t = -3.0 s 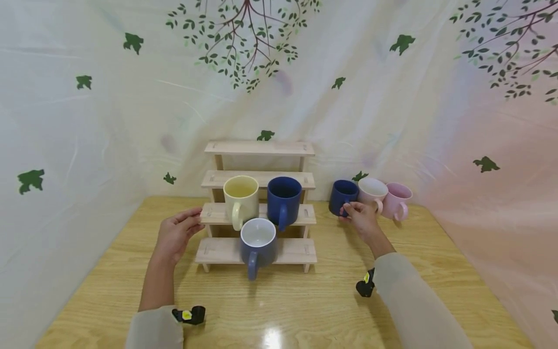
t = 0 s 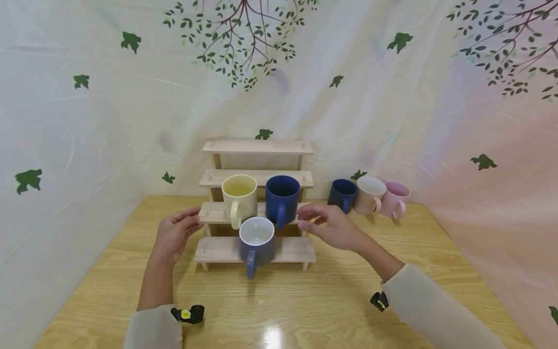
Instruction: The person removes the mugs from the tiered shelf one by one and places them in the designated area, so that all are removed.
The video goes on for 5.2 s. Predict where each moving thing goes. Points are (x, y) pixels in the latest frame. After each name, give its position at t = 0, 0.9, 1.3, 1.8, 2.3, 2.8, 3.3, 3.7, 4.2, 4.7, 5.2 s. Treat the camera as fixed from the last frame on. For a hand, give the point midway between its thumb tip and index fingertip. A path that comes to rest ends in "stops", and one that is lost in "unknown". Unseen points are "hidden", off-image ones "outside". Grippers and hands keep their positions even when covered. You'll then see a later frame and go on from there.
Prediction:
large navy blue mug: (282, 199) (282, 199) (282, 199) (283, 199) (285, 200) (291, 201) (297, 202) (317, 200) (344, 196) (376, 196) (404, 205)
right hand: (299, 220) (281, 220) (278, 219) (287, 216) (294, 214) (308, 212) (317, 210) (337, 210) (363, 206) (392, 210) (418, 219)

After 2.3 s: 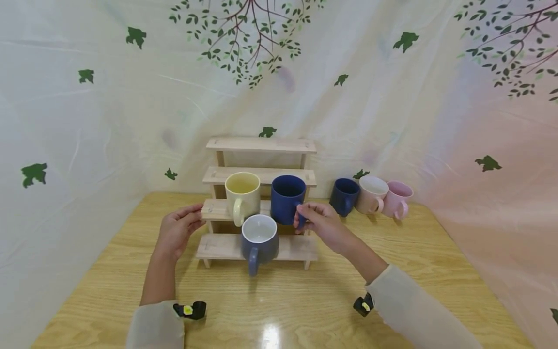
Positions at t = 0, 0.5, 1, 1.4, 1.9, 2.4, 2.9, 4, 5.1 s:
large navy blue mug: (288, 199) (294, 199) (300, 200) (320, 199) (348, 195) (380, 196) (408, 206) (418, 227) (414, 227)
right hand: (297, 213) (312, 211) (321, 209) (340, 209) (367, 206) (396, 210) (422, 219) (430, 235) (426, 241)

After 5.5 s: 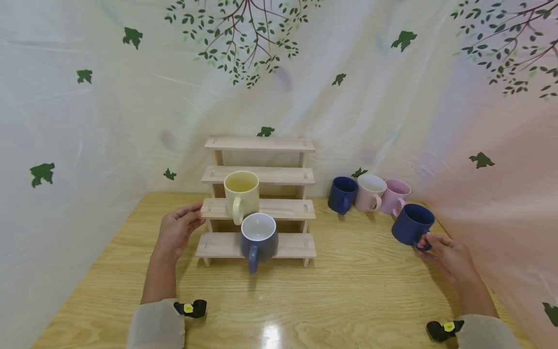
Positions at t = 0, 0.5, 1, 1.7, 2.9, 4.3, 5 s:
right hand: (424, 237) (427, 235) (429, 218) (387, 205) (300, 204) (248, 211) (237, 215)

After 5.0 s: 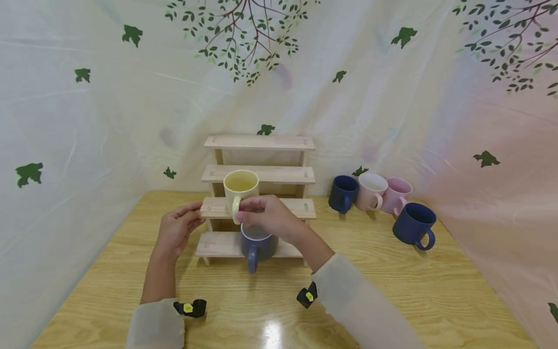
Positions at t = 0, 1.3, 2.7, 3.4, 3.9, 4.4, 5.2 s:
pale yellow mug: (242, 193) (236, 193) (254, 176) (290, 168) (320, 165) (351, 170) (384, 193)
right hand: (236, 213) (233, 207) (262, 191) (298, 183) (328, 180) (359, 187) (393, 208)

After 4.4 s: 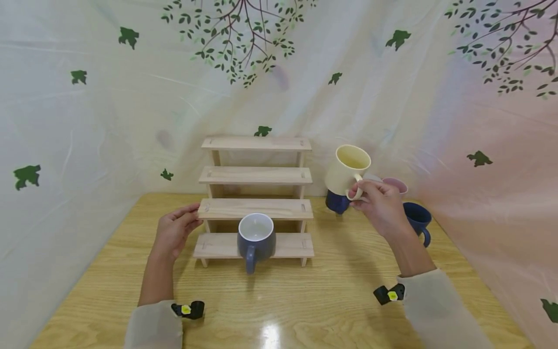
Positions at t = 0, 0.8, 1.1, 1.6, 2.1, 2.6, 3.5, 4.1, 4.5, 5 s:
pale yellow mug: (347, 171) (378, 191) (384, 199) (386, 210) (385, 219) stops
right hand: (355, 187) (389, 207) (395, 216) (395, 225) (395, 231) (393, 233) (388, 237) (388, 238) (395, 234) (390, 215)

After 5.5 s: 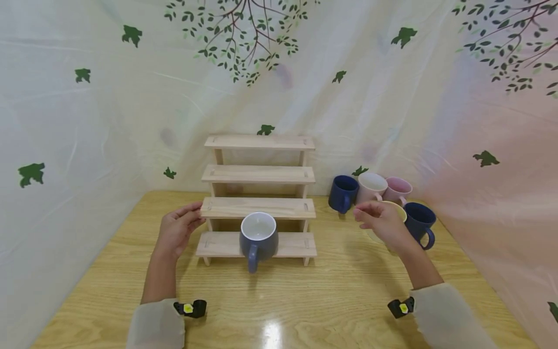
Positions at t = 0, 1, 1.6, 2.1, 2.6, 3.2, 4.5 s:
right hand: (355, 211) (279, 246) (265, 265) (261, 266) (260, 263) (259, 265) (281, 248)

